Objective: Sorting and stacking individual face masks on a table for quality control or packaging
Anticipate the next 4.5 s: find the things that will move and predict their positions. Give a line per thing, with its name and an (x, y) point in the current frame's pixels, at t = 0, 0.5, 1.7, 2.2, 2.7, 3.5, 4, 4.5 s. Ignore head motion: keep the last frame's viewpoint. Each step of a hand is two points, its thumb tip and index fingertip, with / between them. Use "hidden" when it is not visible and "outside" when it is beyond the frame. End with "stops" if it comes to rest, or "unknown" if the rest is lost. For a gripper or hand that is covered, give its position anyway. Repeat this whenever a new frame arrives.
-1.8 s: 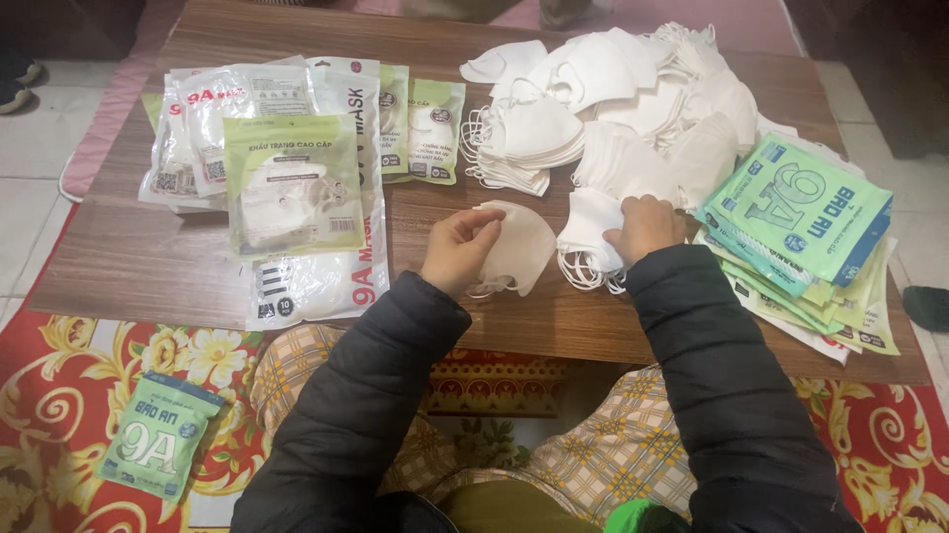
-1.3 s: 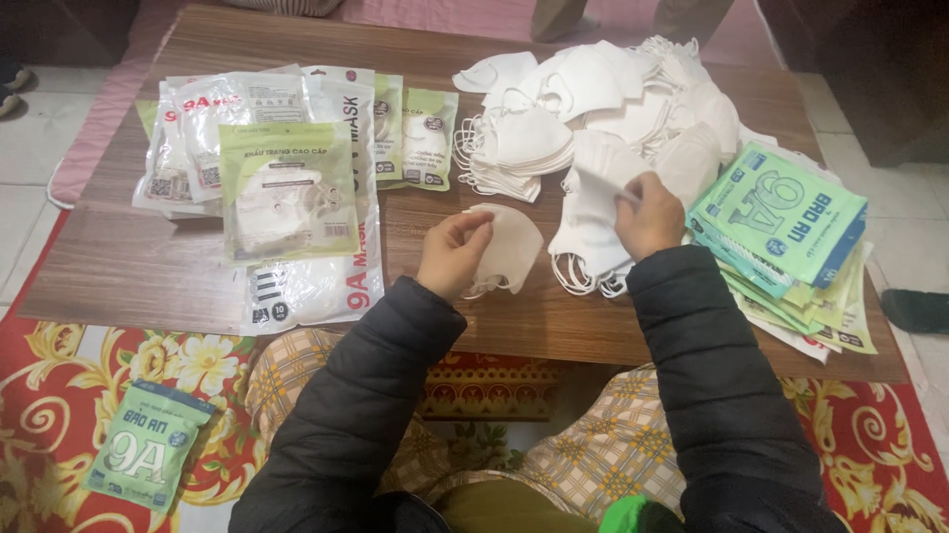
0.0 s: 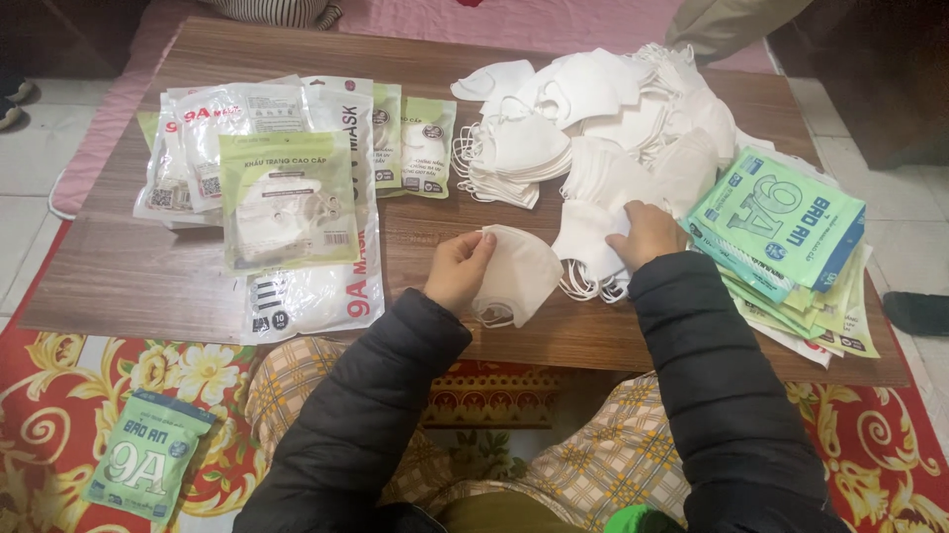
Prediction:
white face mask: (590, 237) (589, 234) (529, 257) hidden hidden hidden hidden hidden
white face mask: hidden hidden hidden hidden (589, 237) (605, 207) (530, 268) hidden
right hand: (612, 238)/(629, 211) (612, 231)/(620, 198) (549, 230)/(550, 221) (577, 216)/(576, 206) (600, 241)/(614, 215) (633, 197)/(639, 186) (541, 240)/(544, 232) (565, 229)/(568, 218)

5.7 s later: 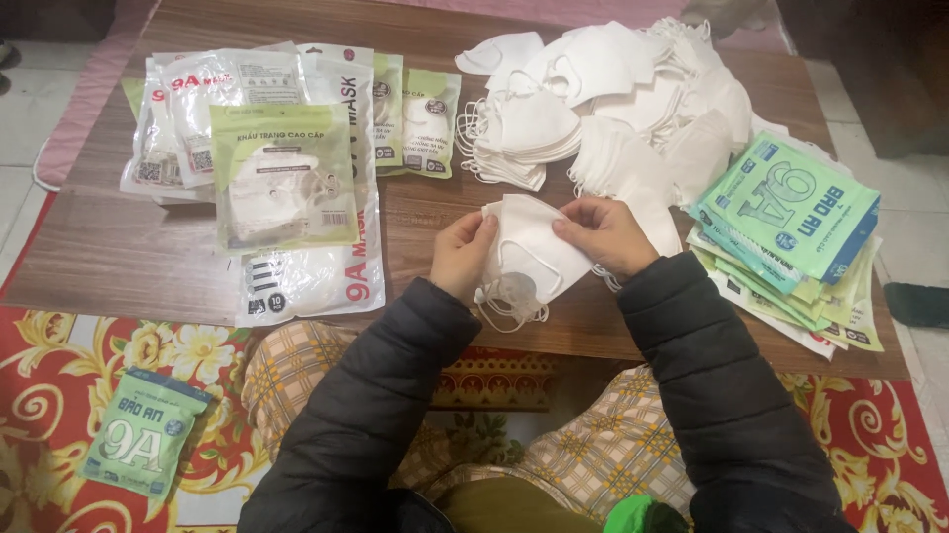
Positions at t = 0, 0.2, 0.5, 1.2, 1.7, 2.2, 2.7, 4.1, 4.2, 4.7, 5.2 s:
stack of white face masks: (512, 255) (507, 251) (516, 252) (504, 229) (508, 233) (515, 248) (498, 240) (527, 259) (528, 258) (506, 251) (524, 264)
white face mask: (537, 249) (546, 243) (537, 252) (534, 281) (543, 286) (629, 221) (575, 242) hidden hidden hidden hidden
white face mask: hidden hidden hidden hidden hidden hidden hidden (595, 219) (603, 207) (550, 247) (538, 265)
left hand: (491, 218)/(495, 213) (484, 215)/(490, 209) (486, 217)/(494, 214) (477, 209)/(482, 196) (474, 209)/(479, 197) (487, 220)/(493, 210) (477, 214)/(483, 206) (495, 229)/(496, 223) (495, 228)/(496, 222) (492, 225)/(494, 217) (500, 229)/(503, 223)
right hand: (555, 228)/(558, 219) (566, 219)/(566, 210) (553, 229)/(556, 222) (549, 238)/(551, 224) (543, 266)/(551, 246) (657, 219)/(665, 215) (605, 223)/(610, 210) (614, 225)/(620, 211) (617, 208)/(626, 199) (557, 227)/(561, 221) (539, 246)/(544, 239)

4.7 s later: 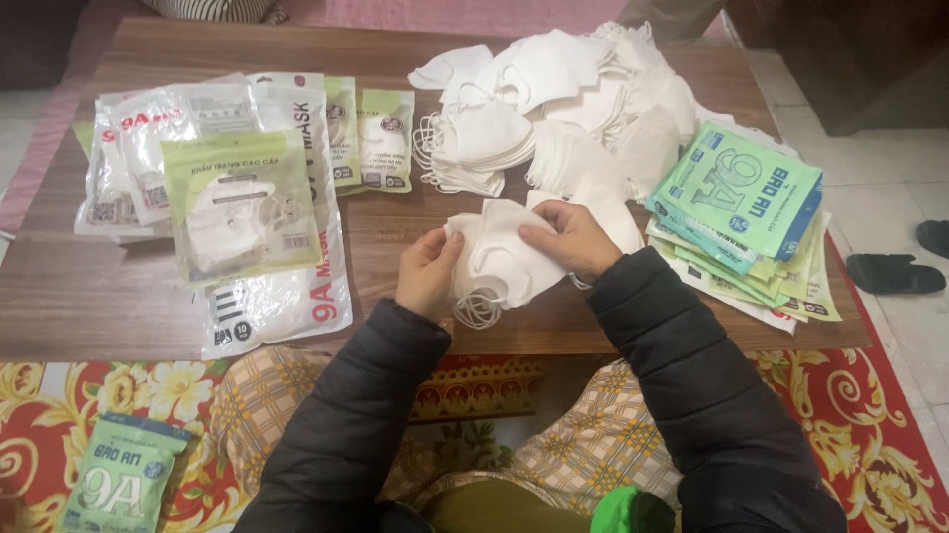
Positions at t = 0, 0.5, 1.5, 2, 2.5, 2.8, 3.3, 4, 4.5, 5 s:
stack of white face masks: (474, 259) (493, 270) (493, 266) (478, 262) (499, 265) (503, 266) (500, 261) (495, 268) (489, 260) (479, 265)
white face mask: (516, 252) (506, 269) hidden hidden hidden hidden hidden hidden hidden hidden
white face mask: hidden hidden (553, 237) (541, 226) (511, 262) hidden hidden hidden hidden hidden
white face mask: hidden hidden hidden hidden hidden hidden hidden (590, 225) (570, 208) (562, 204)
left hand: (458, 235)/(460, 227) (465, 238)/(469, 232) (462, 244)/(461, 233) (456, 239)/(456, 231) (466, 239)/(468, 230) (470, 243)/(470, 232) (462, 236)/(466, 227) (468, 260)/(482, 243) (458, 256)/(470, 234) (457, 260)/(462, 240)
right hand: (520, 232)/(524, 225) (505, 251)/(510, 244) (574, 231)/(581, 220) (564, 202)/(568, 191) (527, 234)/(529, 224) (523, 237)/(525, 225) (509, 255)/(513, 219) (602, 230)/(623, 201) (601, 210)/(603, 198) (577, 221)/(586, 201)

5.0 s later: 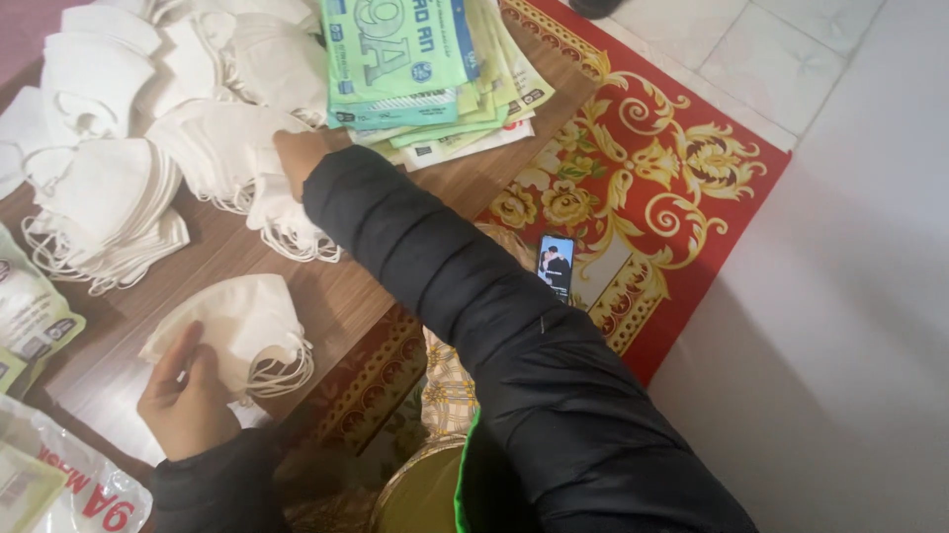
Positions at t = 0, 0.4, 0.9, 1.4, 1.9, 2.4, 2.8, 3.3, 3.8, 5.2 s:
stack of white face masks: (237, 333) (194, 362) (217, 391) (207, 386) (232, 390) (227, 363) (239, 359) (256, 355) (129, 344) (73, 376)
white face mask: (276, 181) (144, 317) (196, 381) (184, 366) (200, 380) hidden hidden hidden hidden hidden
white face mask: hidden hidden hidden hidden hidden hidden (302, 198) (310, 189) (219, 235) hidden
left hand: (204, 356)/(192, 330) (149, 390)/(103, 346) (162, 365)/(167, 355) (157, 379)/(164, 370) (170, 377)/(178, 367) (162, 377)/(178, 373) (189, 379)/(195, 365) (201, 363)/(212, 357) (90, 345)/(103, 333) outside/(3, 362)
right hand: (308, 184)/(295, 156) (177, 295)/(146, 291) (203, 378)/(166, 352) (185, 342)/(178, 329) (197, 353)/(196, 347) (243, 242)/(219, 236) (328, 187)/(319, 151) (332, 195)/(319, 154) (231, 223)/(221, 202) (322, 190)/(321, 143)

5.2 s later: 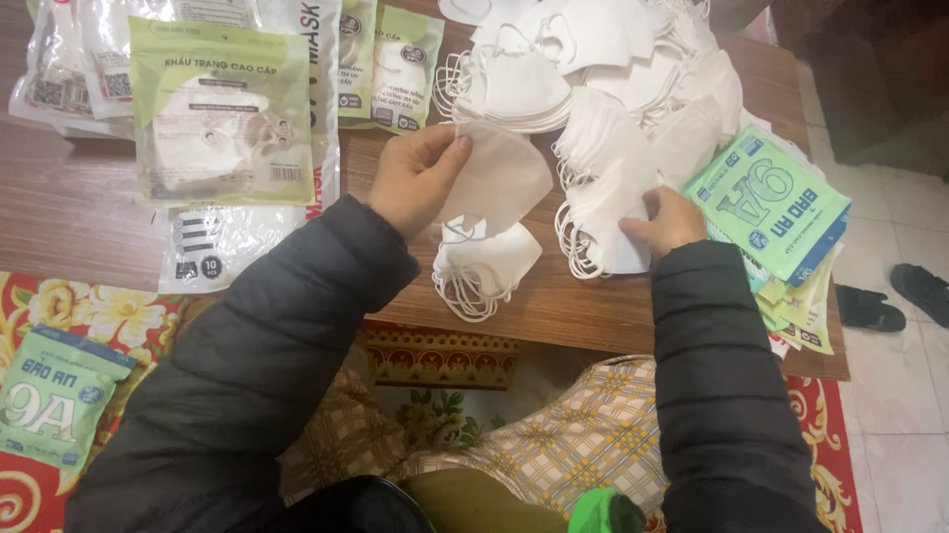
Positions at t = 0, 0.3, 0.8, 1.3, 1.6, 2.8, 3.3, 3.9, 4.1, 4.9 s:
stack of white face masks: (497, 181) (499, 184) (502, 192) (518, 235) (520, 238) (464, 153) (478, 172) (479, 180) (479, 180) (492, 209)
small bunch of white face masks: (488, 264) (488, 264) (488, 264) (488, 264) (488, 264) (508, 243) (600, 198) hidden hidden hidden
white face mask: (611, 222) (604, 216) (570, 225) (536, 234) hidden hidden hidden hidden hidden hidden
white face mask: hidden hidden hidden hidden hidden hidden hidden (604, 187) (606, 180) (519, 215)
left hand: (473, 142)/(483, 134) (475, 144)/(484, 139) (491, 167)/(497, 161) (509, 194)/(522, 190) (515, 196)/(528, 187) (440, 118)/(449, 103) (466, 128)/(471, 125) (472, 138)/(476, 134) (473, 138)/(479, 135) (494, 162)/(502, 158)
right hand: (622, 225)/(649, 201) (618, 216)/(637, 193) (596, 192)/(603, 181) (555, 202)/(562, 195) (548, 201)/(556, 194) (525, 245)/(536, 198) (614, 202)/(640, 155) (619, 203)/(635, 173) (623, 195)/(631, 184) (542, 190)/(548, 180)

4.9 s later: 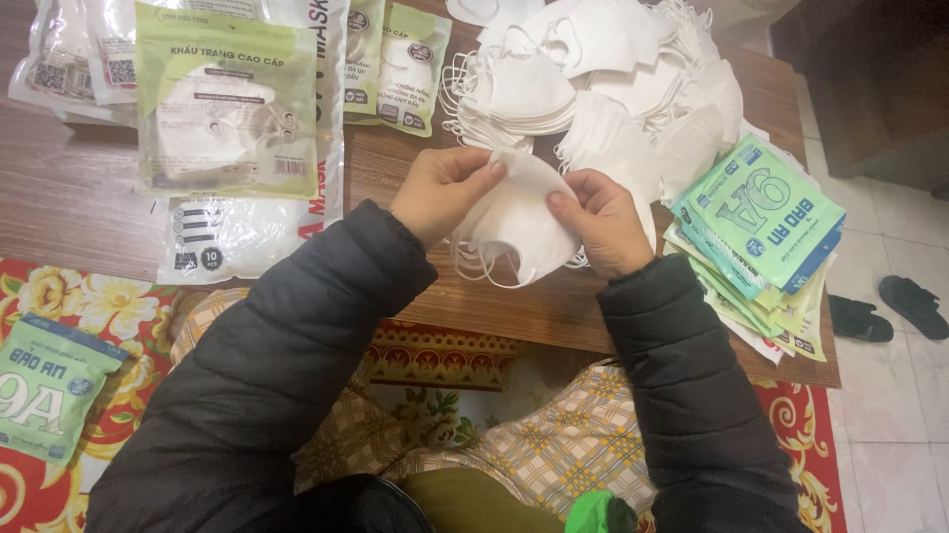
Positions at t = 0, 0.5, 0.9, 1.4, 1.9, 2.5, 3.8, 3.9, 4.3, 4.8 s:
white face mask: hidden hidden hidden hidden (603, 201) (604, 177) (522, 205) hidden hidden hidden
left hand: (505, 165)/(512, 162) (507, 171)/(515, 166) (505, 172)/(513, 167) (509, 181)/(515, 172) (498, 173)/(505, 164) (489, 159)/(491, 154) (509, 164)/(511, 149) (509, 160)/(511, 146) (498, 187)/(513, 129) (492, 188)/(507, 155)
right hand: (550, 195)/(555, 185) (530, 206)/(542, 199) (529, 210)/(541, 201) (531, 201)/(543, 190) (610, 212)/(634, 180) (635, 162)/(646, 147) (520, 197)/(554, 143) (520, 203)/(538, 173) (537, 174)/(544, 165) (596, 209)/(624, 168)

